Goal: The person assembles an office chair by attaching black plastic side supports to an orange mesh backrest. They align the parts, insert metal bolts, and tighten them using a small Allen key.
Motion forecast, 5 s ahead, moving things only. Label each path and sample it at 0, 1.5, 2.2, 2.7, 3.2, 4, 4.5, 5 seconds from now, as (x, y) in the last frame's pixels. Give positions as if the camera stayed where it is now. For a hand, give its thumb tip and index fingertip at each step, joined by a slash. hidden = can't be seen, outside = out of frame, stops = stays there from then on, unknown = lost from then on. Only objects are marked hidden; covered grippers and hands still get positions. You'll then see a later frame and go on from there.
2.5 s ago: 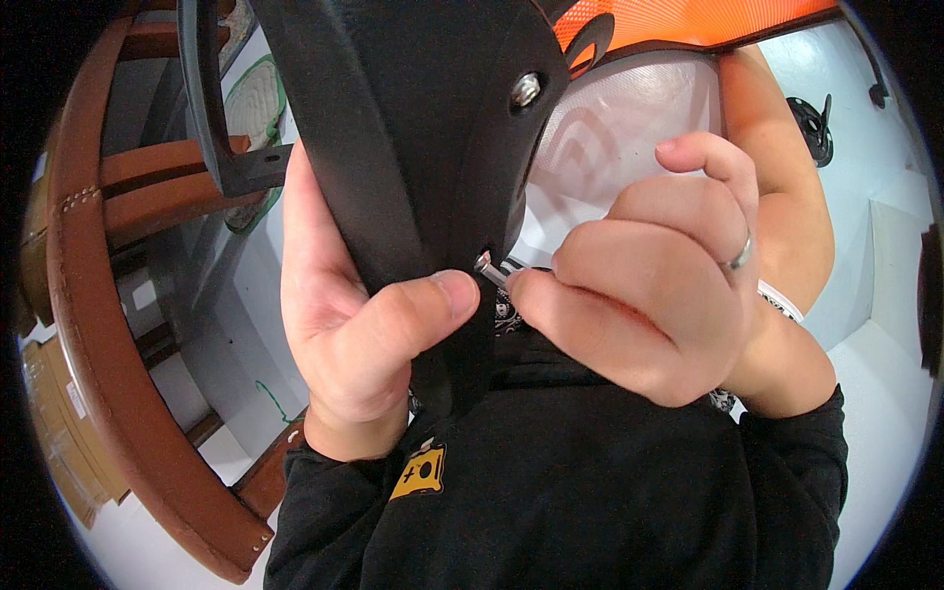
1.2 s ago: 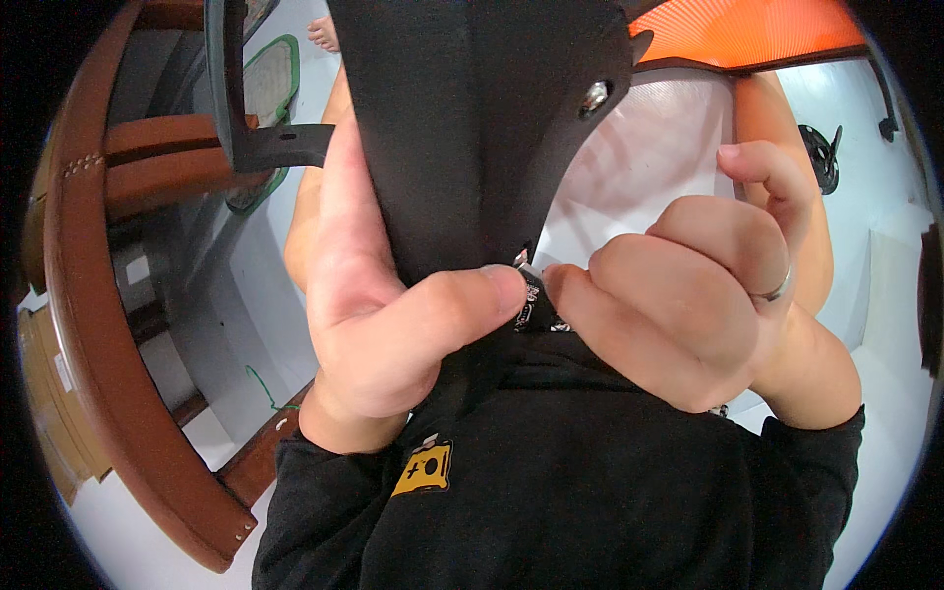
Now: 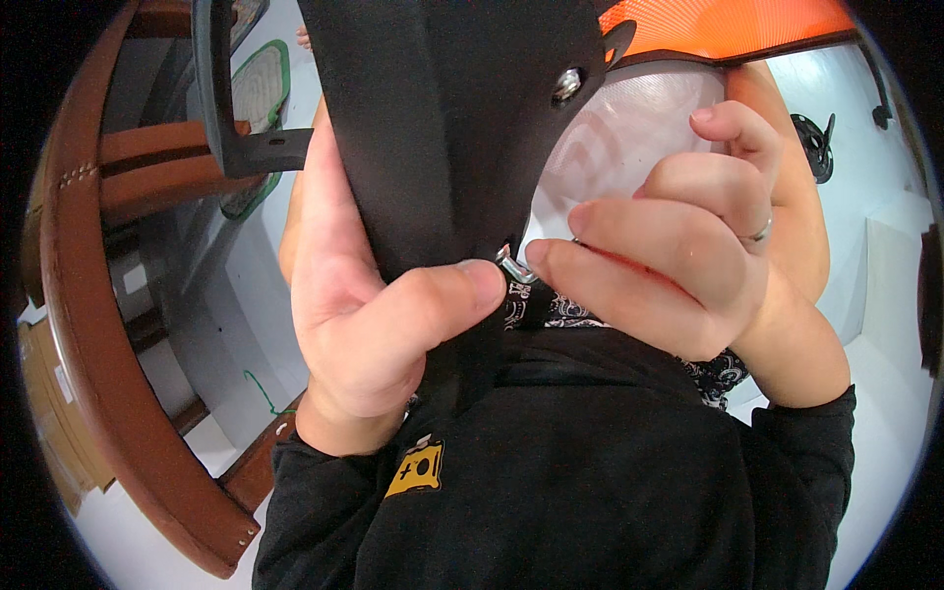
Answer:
black plastic chair armrest: (435, 147) (429, 140) (421, 144) (434, 143) (476, 118) (483, 117) (452, 112) (456, 123)
orange mesh chair backrest: (715, 29) (694, 58) (694, 41) (731, 15) outside (768, 4) (753, 21) (753, 28)
silver Allen key: (524, 274) (524, 326) (569, 131) (578, 134) (617, 128) (651, 133) (629, 114) (617, 118)
silver metal bolt: (504, 254) (503, 270) (500, 269) (500, 276) (520, 269) (548, 254) (536, 241) (538, 254)
silver metal bolt: (568, 84) (546, 106) (555, 105) (567, 115) (605, 109) (611, 106) (587, 85) (597, 93)
left hand: (467, 266)/(393, 74) (481, 299)/(371, 93) (483, 298)/(374, 86) (476, 312)/(399, 77) (510, 308)/(417, 67) (536, 283)/(430, 75) (519, 263)/(426, 61) (523, 273)/(427, 65)
right hand: (582, 263)/(548, 260) (510, 330)/(532, 312) (622, 181)/(601, 152) (679, 210)/(628, 153) (665, 151)/(640, 141) (647, 143)/(694, 103) (598, 120)/(666, 67) (599, 142)/(646, 84)

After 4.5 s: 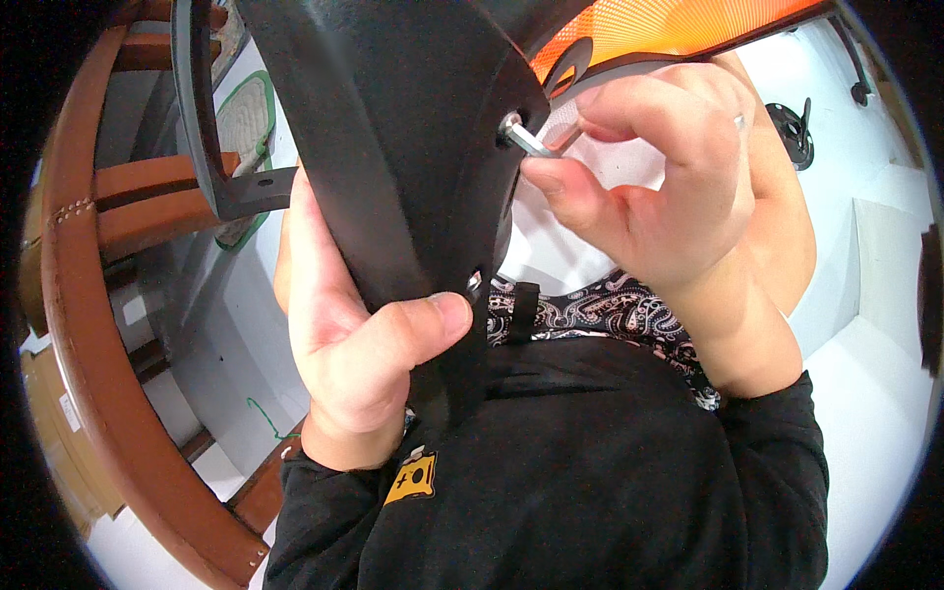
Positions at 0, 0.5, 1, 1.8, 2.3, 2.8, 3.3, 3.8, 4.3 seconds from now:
black plastic chair armrest: (401, 162) (405, 172) (398, 170) (398, 177) (394, 172) (480, 120) (505, 124) (468, 80) (468, 80)
orange mesh chair backrest: (671, 27) (670, 35) (659, 35) (661, 27) (661, 6) outside outside outside outside
silver Allen key: (553, 149) (535, 158) (550, 169) (548, 174) (510, 160) (578, 171) (597, 175) (564, 168) (560, 133)
silver metal bolt: (474, 280) (477, 291) (470, 288) (466, 294) (455, 294) hidden hidden hidden hidden
silver metal bolt: (510, 127) (514, 137) (508, 131) (509, 139) (495, 135) (565, 152) hidden hidden hidden
left hand: (452, 304)/(371, 120) (458, 312)/(372, 123) (454, 317)/(361, 125) (439, 317)/(361, 130) (439, 317)/(346, 129) (515, 299)/(430, 119) (514, 334)/(433, 128) (467, 563)/(399, 491) (544, 576)/(566, 584)
right hand: (530, 155)/(579, 98) (529, 179)/(549, 126) (529, 191)/(543, 153) (616, 175)/(568, 141) (619, 201)/(549, 162) (642, 175)/(583, 169) (590, 182)/(585, 173) (524, 186)/(554, 152) (512, 165)/(555, 98)

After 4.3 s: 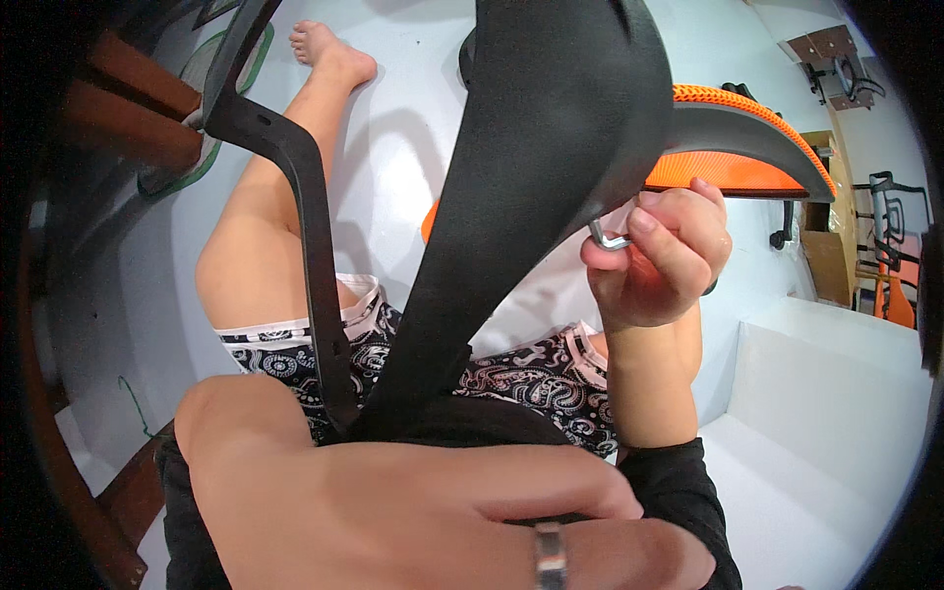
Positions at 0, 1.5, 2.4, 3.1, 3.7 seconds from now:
black plastic chair armrest: (549, 162) (549, 162) (477, 166) (469, 176) (469, 201)
orange mesh chair backrest: (737, 155) (737, 155) (702, 152) (685, 167) (644, 169)
silver Allen key: (615, 243) (590, 207) (566, 211) (549, 239) (523, 228)
silver metal bolt: hidden hidden (565, 190) (551, 204) (517, 175)
left hand: outside/(629, 565) (571, 568)/(712, 543) (460, 255)/(421, 50) (501, 274)/(420, 88) (505, 350)/(456, 158)
right hand: (557, 248)/(630, 222) (543, 207)/(608, 208) (537, 230)/(561, 207) (525, 269)/(543, 242) (508, 272)/(528, 236)

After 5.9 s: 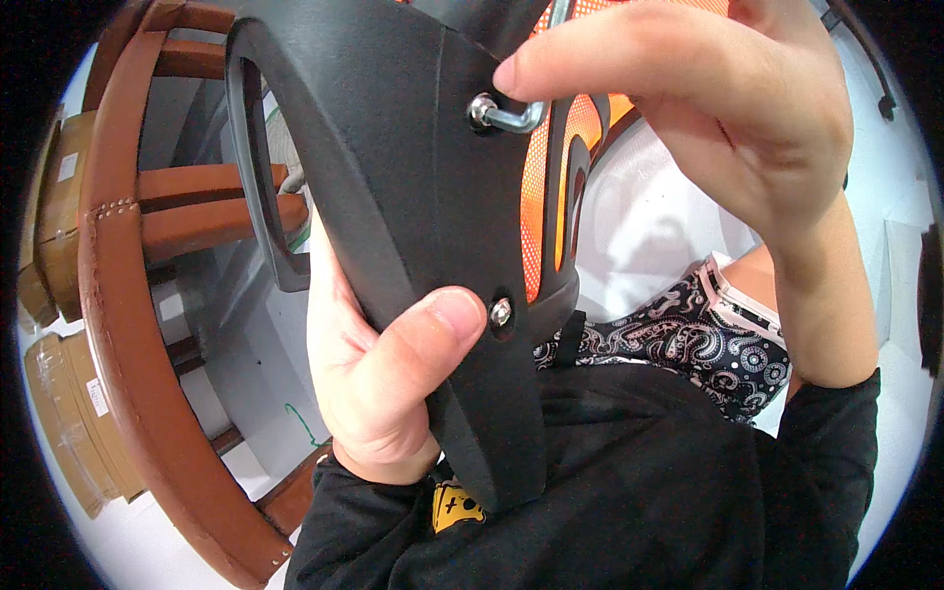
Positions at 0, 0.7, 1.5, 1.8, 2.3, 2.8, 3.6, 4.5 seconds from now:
black plastic chair armrest: (406, 192) (404, 194) (402, 193) (397, 191) (395, 198) (388, 204) (416, 208) (423, 190)
orange mesh chair backrest: (575, 118) (548, 183) (603, 62) (610, 71) (599, 88) (598, 68) (597, 34) outside
silver Allen key: (541, 96) (544, 101) (520, 65) (504, 82) (488, 111) hidden hidden (574, 125)
silver metal bolt: (501, 311) (505, 318) (502, 312) (497, 310) (497, 311) (493, 311) hidden (518, 321)
silver metal bolt: (482, 109) (494, 118) (485, 106) (480, 105) hidden hidden hidden (514, 126)
left hand: (465, 304)/(387, 136) (475, 311)/(391, 138) (474, 302)/(391, 134) (466, 300)/(392, 130) (464, 309)/(390, 136) (448, 316)/(385, 131) (486, 301)/(407, 141) (494, 313)/(396, 144)
right hand: (597, 113)/(562, 69) (593, 138)/(566, 82) (572, 175)/(550, 111) (557, 187)/(524, 125) (548, 208)/(512, 145) (553, 253)/(516, 190) (596, 209)/(545, 138) (534, 171)/(584, 100)

